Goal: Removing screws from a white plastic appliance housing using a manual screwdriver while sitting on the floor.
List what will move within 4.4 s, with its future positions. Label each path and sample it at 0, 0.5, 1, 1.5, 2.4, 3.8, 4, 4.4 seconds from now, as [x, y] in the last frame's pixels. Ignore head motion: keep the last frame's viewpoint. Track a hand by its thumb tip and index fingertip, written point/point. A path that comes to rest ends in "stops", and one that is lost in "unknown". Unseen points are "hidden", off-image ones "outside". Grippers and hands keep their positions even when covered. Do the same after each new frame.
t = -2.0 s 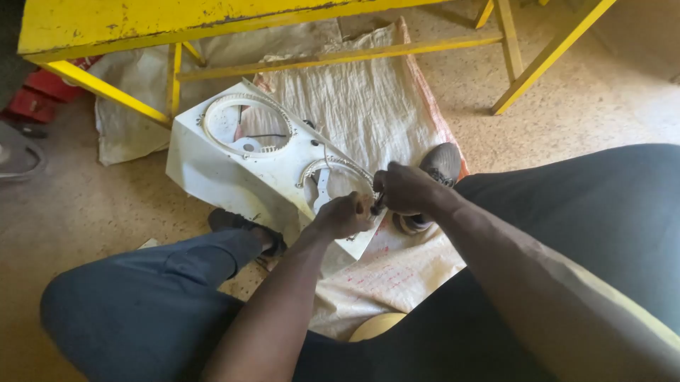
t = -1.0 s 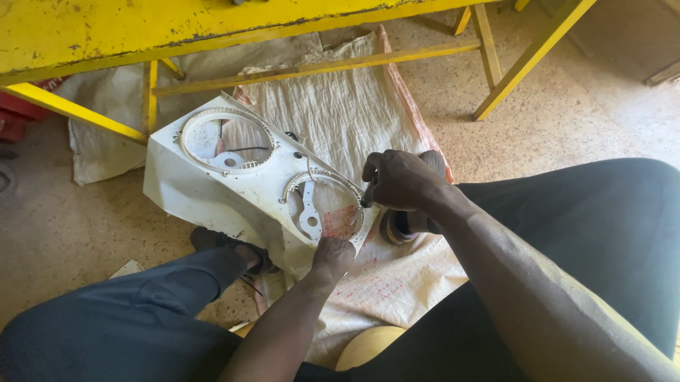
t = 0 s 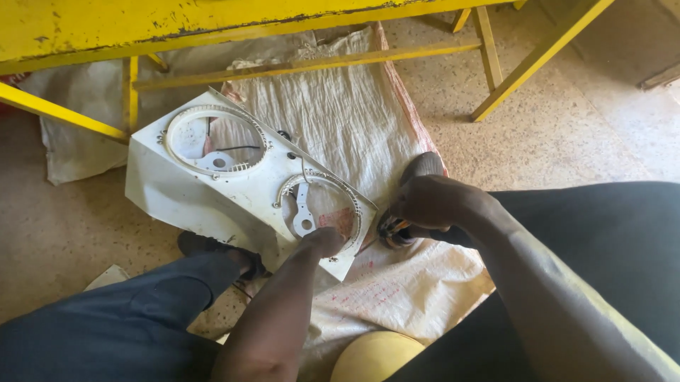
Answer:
screwdriver with black and orange handle: [387, 228] [380, 229] [376, 230] [380, 204] [327, 126] stops
left hand: [342, 238]/[335, 243] [348, 242]/[342, 248] [344, 256]/[348, 243] [343, 255]/[344, 257] [321, 150]/[322, 130] [326, 138]/[326, 139] [326, 138]/[326, 138] [328, 133]/[335, 117]
right hand: [413, 220]/[410, 219] [380, 212]/[395, 221] [395, 223]/[387, 227] [373, 192]/[389, 196] [335, 108]/[334, 112] [332, 102]/[330, 113] [331, 105]/[330, 113] [335, 106]/[339, 120]

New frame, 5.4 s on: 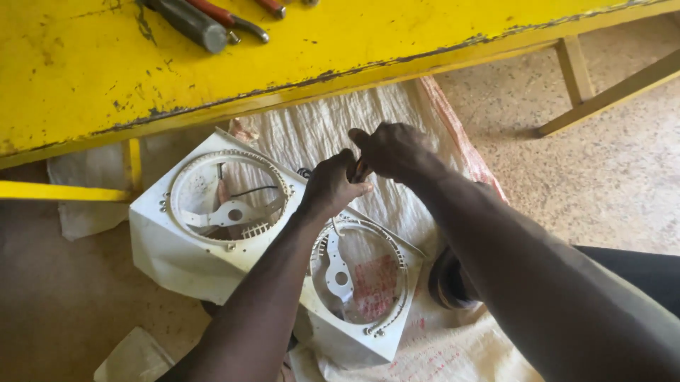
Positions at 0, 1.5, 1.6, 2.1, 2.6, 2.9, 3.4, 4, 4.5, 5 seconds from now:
screwdriver with black and orange handle: [357, 173] [359, 176] [358, 176] [354, 176] [361, 178] [357, 175] [353, 176] [363, 184] [382, 175] [377, 182]
left hand: [368, 188]/[353, 177] [383, 179]/[361, 165] [376, 189]/[366, 179] [363, 186]/[358, 178] [373, 188]/[363, 176] [367, 187]/[363, 175] [371, 185]/[358, 175] [332, 207]/[328, 208] [330, 214]/[330, 217] [329, 210]/[334, 212]
right hand: [368, 156]/[365, 153] [356, 163]/[371, 159] [351, 167]/[353, 162] [350, 173]/[350, 153] [371, 176]/[381, 148] [363, 167]/[364, 149] [340, 165]/[362, 143] [362, 174]/[370, 166] [404, 162]/[399, 163] [386, 160]/[382, 164]

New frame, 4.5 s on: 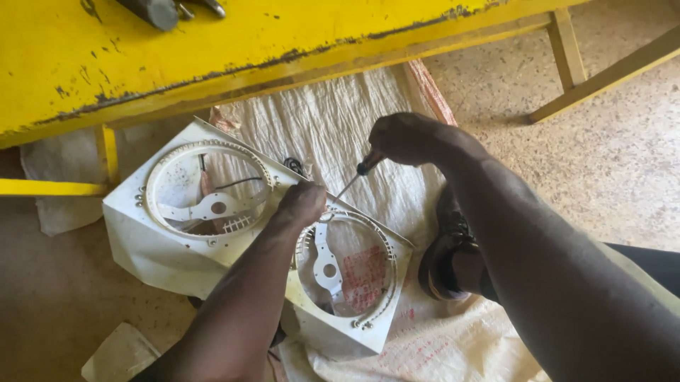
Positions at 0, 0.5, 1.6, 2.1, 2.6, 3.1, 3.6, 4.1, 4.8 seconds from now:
screwdriver with black and orange handle: [363, 168] [359, 175] [348, 172] [350, 177] [345, 183] [347, 175] [345, 182] [341, 183] [351, 177]
left hand: [315, 208]/[315, 211] [314, 204]/[320, 206] [326, 198]/[330, 197] [322, 176]/[331, 170] [348, 178]/[359, 157] [370, 184]/[351, 163] [364, 193]/[356, 170] [360, 191]/[354, 174] [368, 186]/[351, 176]
right hand: [385, 154]/[380, 155] [367, 152]/[364, 156] [358, 137]/[365, 160] [355, 158]/[363, 171] [355, 181]/[355, 161] [343, 159]/[356, 160] [344, 163]/[351, 169] [346, 170]/[341, 164] [355, 184]/[363, 172]

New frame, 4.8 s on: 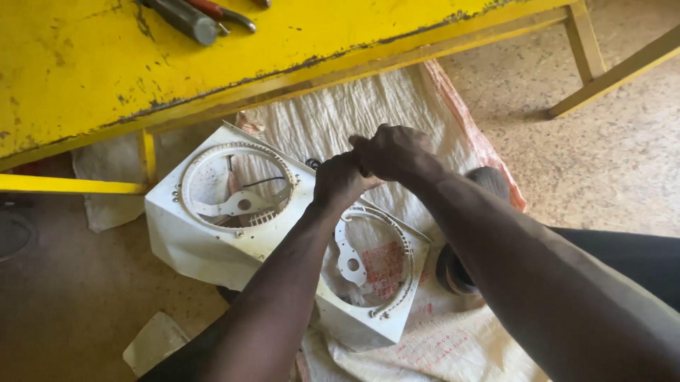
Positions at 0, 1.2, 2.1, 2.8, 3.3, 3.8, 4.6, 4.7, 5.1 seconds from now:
screwdriver with black and orange handle: [364, 170] [358, 165] [361, 162] [357, 171] [364, 169] [364, 161] [395, 143] [397, 157] [367, 182]
left hand: [381, 178]/[365, 169] [369, 178]/[365, 167] [373, 173]/[356, 162] [346, 229]/[341, 244] [343, 218]/[332, 227] [337, 232]/[339, 242] [351, 227]/[339, 227] [341, 226]/[342, 221] [346, 223]/[352, 216]
right hand: [368, 176]/[376, 165] [353, 159]/[360, 150] [376, 165]/[378, 165] [360, 160]/[362, 146] [361, 148]/[371, 143] [363, 141]/[368, 132] [418, 127]/[418, 124] [419, 144]/[419, 148] [357, 191]/[355, 189]

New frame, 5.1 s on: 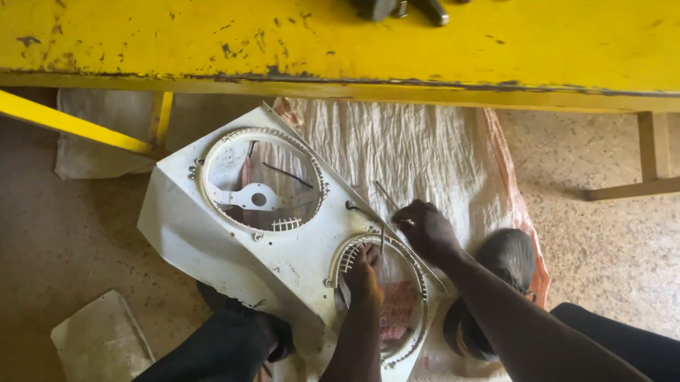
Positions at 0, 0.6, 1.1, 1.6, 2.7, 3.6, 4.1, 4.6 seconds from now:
screwdriver with black and orange handle: [402, 214] [405, 231] [405, 231] [405, 231] [405, 231] [405, 231] [405, 231] [420, 240]
left hand: [365, 250]/[370, 244] [355, 245]/[361, 240] [346, 242]/[360, 236] [353, 243]/[361, 239] [372, 247]/[377, 243] [366, 287]/[390, 274] [336, 245]/[343, 238] [313, 257]/[324, 249]
right hand: [398, 223]/[394, 220] [376, 223]/[370, 216] [375, 222]/[374, 220] [377, 221]/[376, 223] [420, 227]/[410, 226] [532, 245]/[524, 234] [533, 142]/[513, 143] [426, 251]/[431, 250]

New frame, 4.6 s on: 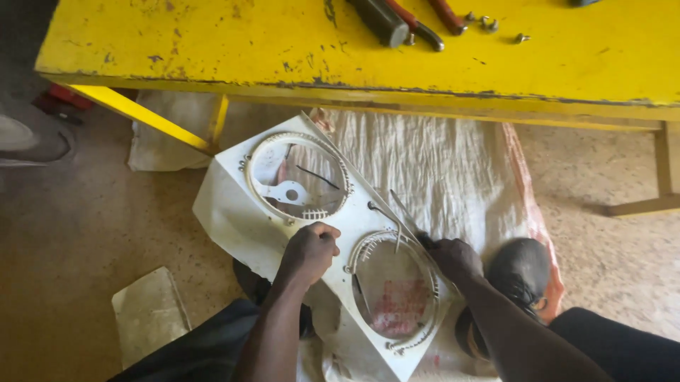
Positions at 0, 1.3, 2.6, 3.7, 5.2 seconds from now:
screwdriver with black and orange handle: [423, 238] [398, 258] [401, 255] stops
left hand: [328, 241]/[338, 237] [398, 261]/[391, 263] [394, 267]/[389, 256] [390, 268]/[385, 256] [387, 269]/[386, 256]
right hand: [428, 246]/[432, 247] [390, 263]/[409, 251] [396, 251]/[423, 266] [397, 254]/[412, 248] [393, 253]/[410, 248]

